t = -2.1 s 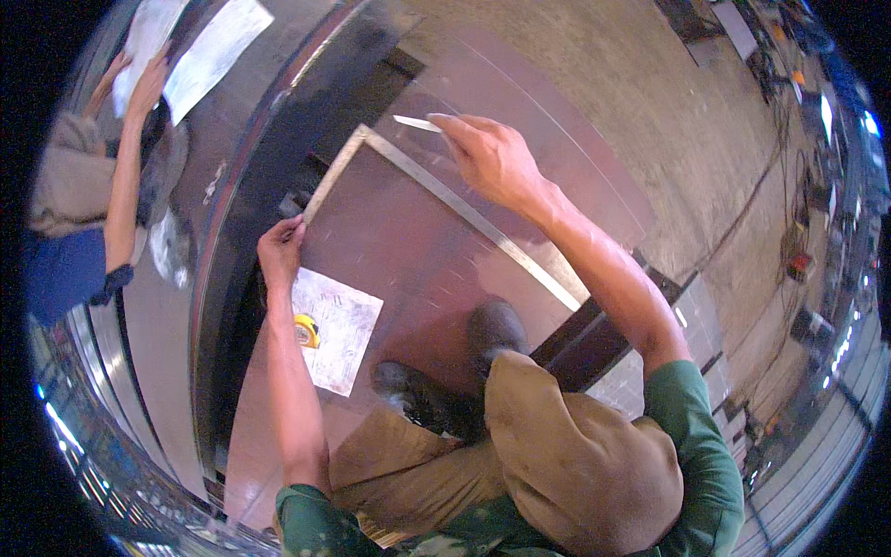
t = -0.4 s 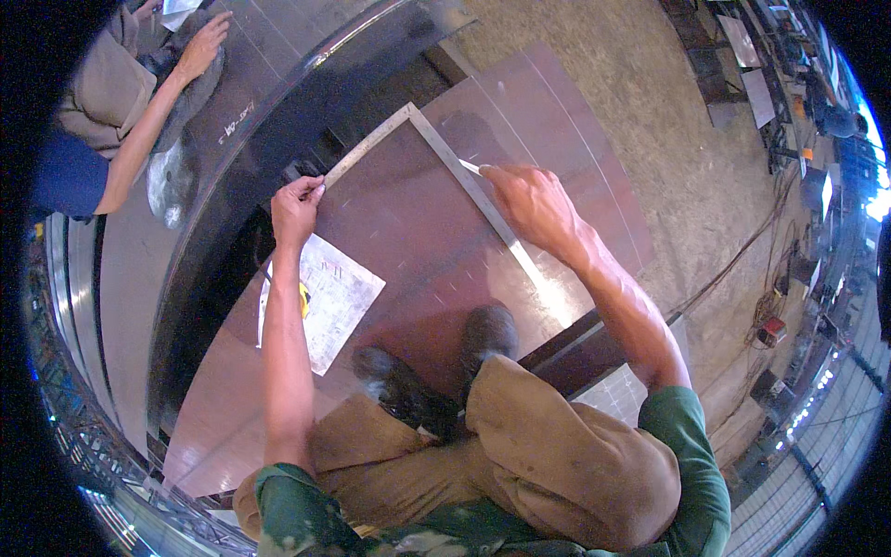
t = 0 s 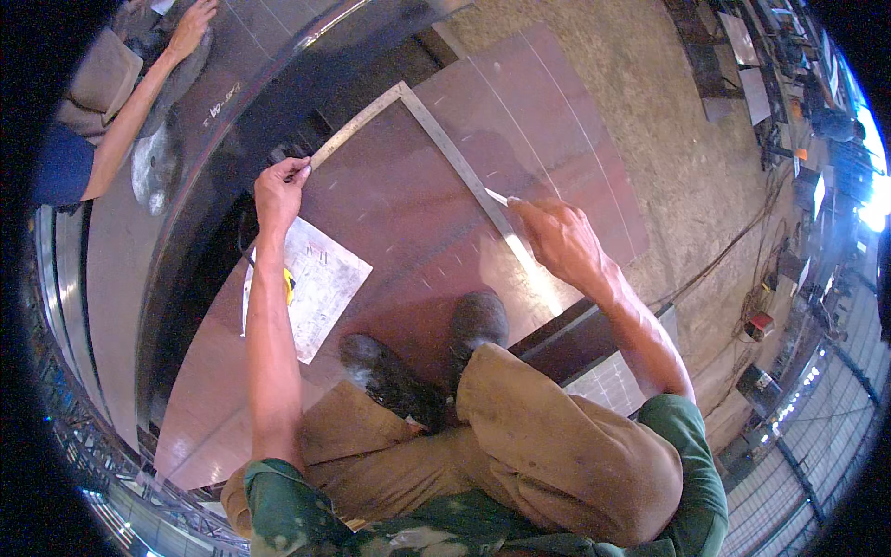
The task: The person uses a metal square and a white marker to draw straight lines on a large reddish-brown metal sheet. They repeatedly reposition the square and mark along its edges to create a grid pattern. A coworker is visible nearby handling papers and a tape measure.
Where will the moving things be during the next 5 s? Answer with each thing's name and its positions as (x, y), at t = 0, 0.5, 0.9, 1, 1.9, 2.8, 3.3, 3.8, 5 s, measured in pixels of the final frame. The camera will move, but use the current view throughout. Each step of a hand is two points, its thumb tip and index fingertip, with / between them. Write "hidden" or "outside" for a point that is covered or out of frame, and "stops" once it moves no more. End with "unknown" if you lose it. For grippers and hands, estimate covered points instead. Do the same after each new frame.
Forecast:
L-shaped metal square: (454, 156) (455, 155) (455, 155) (455, 156) (458, 155) (456, 156) (429, 178) (433, 174) (445, 167)
white marker stick: (500, 199) (527, 238) (538, 258) (541, 266) (568, 312) (588, 334) (603, 309) (601, 325) (567, 338)
left hand: (308, 168)/(307, 158) (307, 166)/(307, 157) (305, 166)/(305, 158) (305, 167)/(305, 158) (306, 164)/(306, 154) (305, 164)/(305, 155) (289, 180)/(292, 172) (289, 179)/(290, 171) (297, 173)/(300, 160)
right hand: (532, 224)/(518, 201) (555, 262)/(541, 239) (567, 283)/(553, 261) (570, 292)/(556, 269) (594, 339)/(582, 314) (608, 344)/(601, 335) (615, 322)/(611, 308) (615, 343)/(616, 331) (571, 369)/(577, 347)

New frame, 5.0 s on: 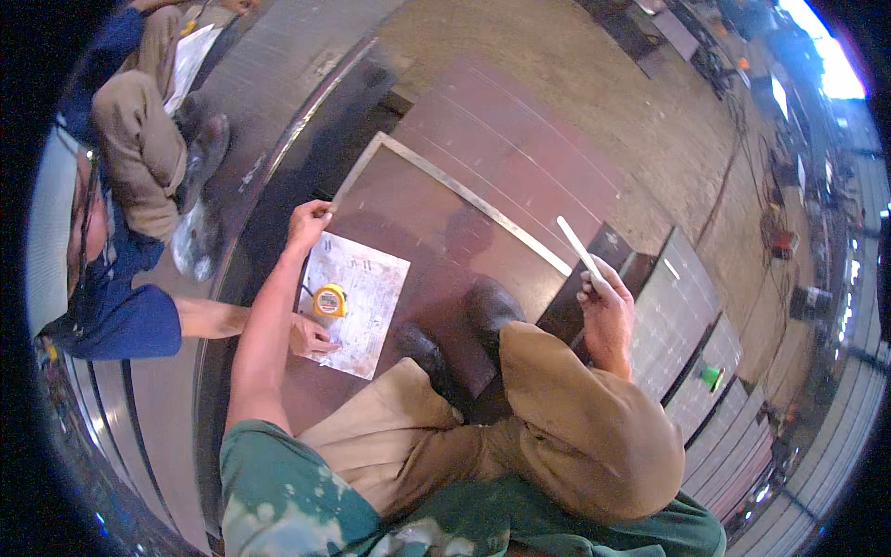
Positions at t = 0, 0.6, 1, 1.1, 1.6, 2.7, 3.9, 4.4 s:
white marker stick: (581, 251) (496, 233) (417, 281) hidden hidden (559, 240) (562, 264) (575, 245)
left hand: (330, 215)/(330, 206) (351, 205)/(344, 204) (358, 197)/(344, 203) (359, 196)/(342, 202) (357, 198)/(337, 203) (334, 206)/(330, 204) stops
right hand: (596, 275)/(593, 256) (514, 245)/(512, 239) (426, 280)/(422, 268) (424, 286)/(419, 273) (429, 287)/(425, 279) (574, 257)/(575, 254) (575, 280)/(576, 272) (583, 264)/(585, 261)

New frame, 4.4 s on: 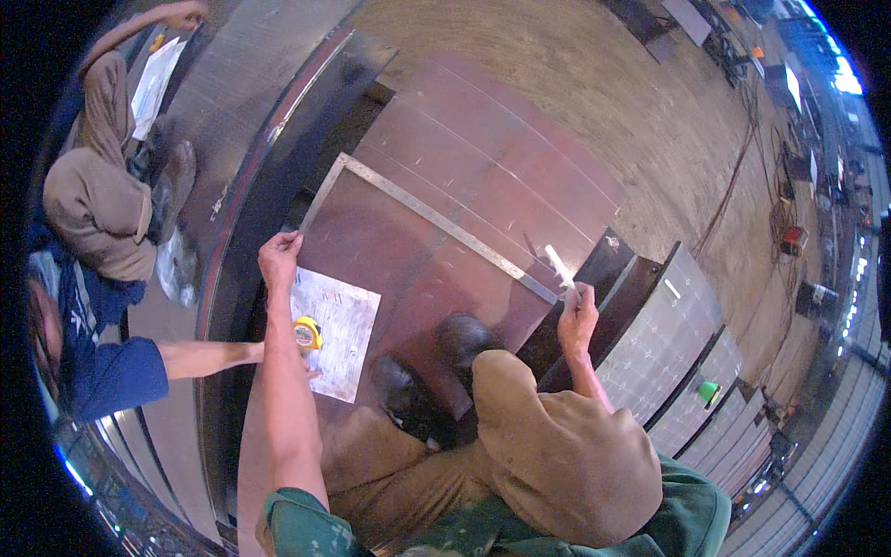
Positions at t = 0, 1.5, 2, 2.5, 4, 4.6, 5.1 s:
L-shaped metal square: (411, 202) (384, 180) (418, 194) (412, 191) (416, 193) (418, 193) (408, 209)
white marker stick: (561, 269) (354, 161) (403, 186) (493, 248) (569, 299) (576, 308) (572, 322)
right hand: (569, 290)/(572, 286) (385, 181)/(368, 162) (436, 204)/(416, 188) (530, 270)/(507, 249) (597, 322)/(584, 307) (590, 310)/(582, 302) (587, 323)/(578, 314)

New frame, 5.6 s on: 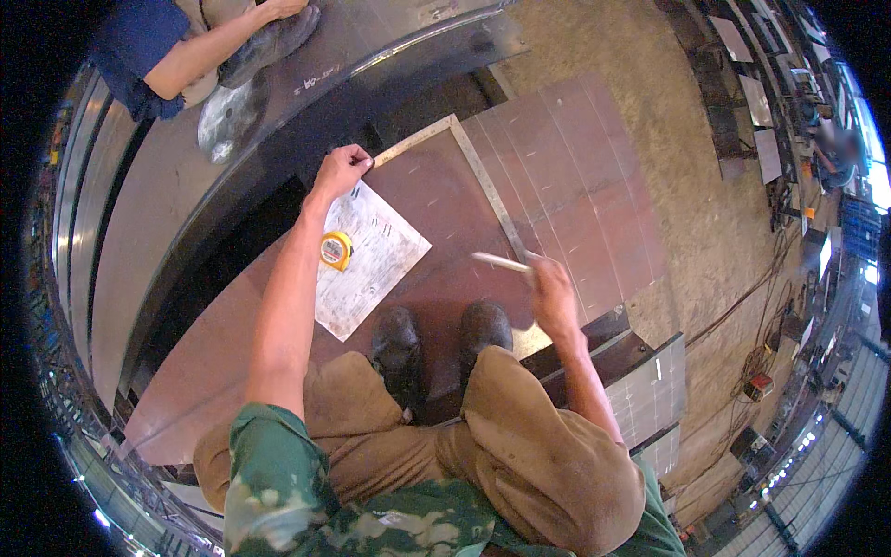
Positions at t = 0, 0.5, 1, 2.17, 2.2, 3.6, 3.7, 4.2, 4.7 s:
L-shaped metal square: (482, 175) (482, 182) (489, 179) (620, 105) (625, 104) (579, 125) (577, 122) (583, 128) (579, 132)
white marker stick: (505, 263) (485, 260) (491, 260) (629, 171) (634, 170) (616, 203) (614, 200) (653, 193) (651, 191)
smudged white paper sheet: (362, 258) (362, 258) (359, 253) (380, 233) stops
left hand: (369, 163)/(366, 162) (322, 177)/(317, 180) (300, 275)/(287, 269) (262, 270)/(254, 261) (262, 263)/(253, 252) (467, 110)/(466, 101) (465, 109)/(465, 100) (464, 109)/(465, 104) (457, 111)/(459, 106)
right hand: (536, 280)/(538, 270) (508, 277)/(513, 259) (496, 280)/(513, 248) (639, 187)/(647, 159) (644, 187)/(652, 160) (633, 217)/(630, 212) (633, 215)/(631, 211) (662, 211)/(656, 210) (660, 209)/(654, 211)

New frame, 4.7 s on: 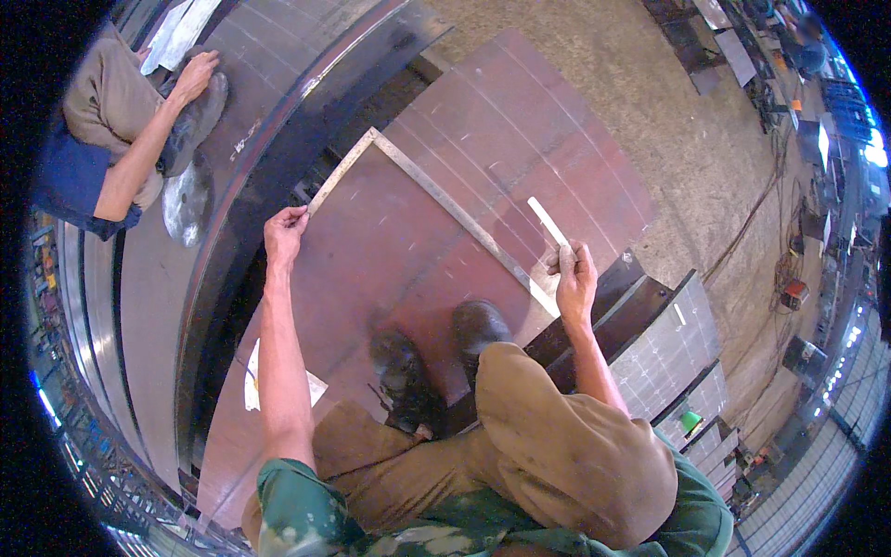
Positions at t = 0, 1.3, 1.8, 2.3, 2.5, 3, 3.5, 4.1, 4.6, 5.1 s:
L-shaped metal square: (433, 188) (426, 198) (428, 200) (417, 201) (410, 193) (408, 195) (413, 202) (422, 205) stops
white marker stick: (550, 226) (518, 232) (492, 220) (386, 159) (376, 165) (374, 167) (384, 179) (443, 234) (486, 276) (521, 311)
right hand: (565, 249)/(560, 250) (536, 253)/(532, 252) (510, 241)/(514, 242) (413, 180)/(405, 156) (397, 186)/(388, 162) (393, 190)/(386, 167) (404, 199)/(399, 184) (468, 260)/(456, 238) (509, 298)/(497, 277) (543, 333)/(529, 311)

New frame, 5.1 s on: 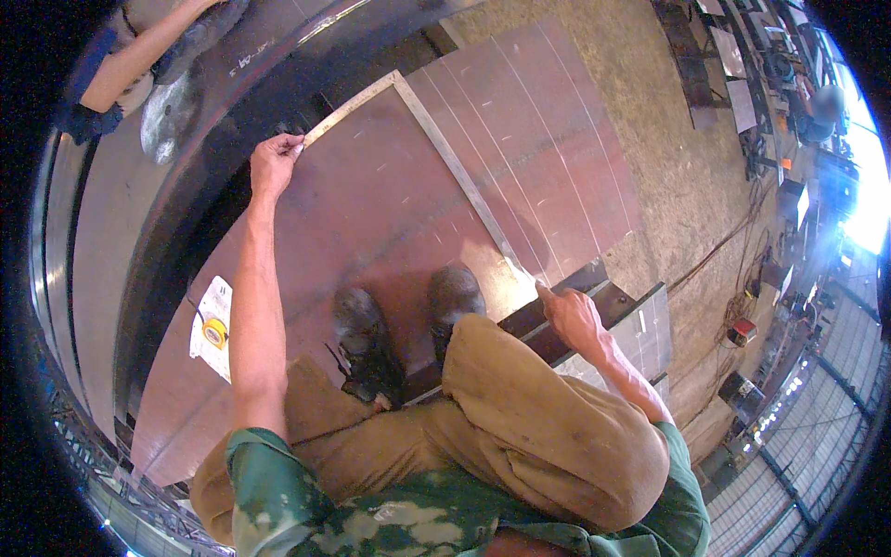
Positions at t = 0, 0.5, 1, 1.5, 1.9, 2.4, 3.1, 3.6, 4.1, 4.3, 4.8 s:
L-shaped metal square: (440, 145) (441, 145) (442, 145) (442, 146) (429, 157) (429, 158) (422, 159) (420, 156) (424, 156) (429, 156) (418, 149)
white marker stick: (533, 280) (540, 295) (544, 298) (549, 301) (548, 305) (547, 303) (546, 304) (542, 291) (520, 217) (463, 125) (391, 96)
left hand: (300, 145)/(301, 138) (300, 146)/(301, 138) (301, 145)/(301, 137) (300, 147)/(300, 139) (291, 156)/(292, 148) stops
right hand: (554, 307)/(542, 281) (561, 322)/(551, 298) (568, 338)/(559, 325) (567, 315)/(564, 303) (564, 315)/(561, 307) (561, 315)/(558, 302) (561, 314)/(556, 303) (555, 302)/(551, 291) (537, 242)/(534, 217) (482, 157)/(477, 127) (414, 125)/(406, 101)

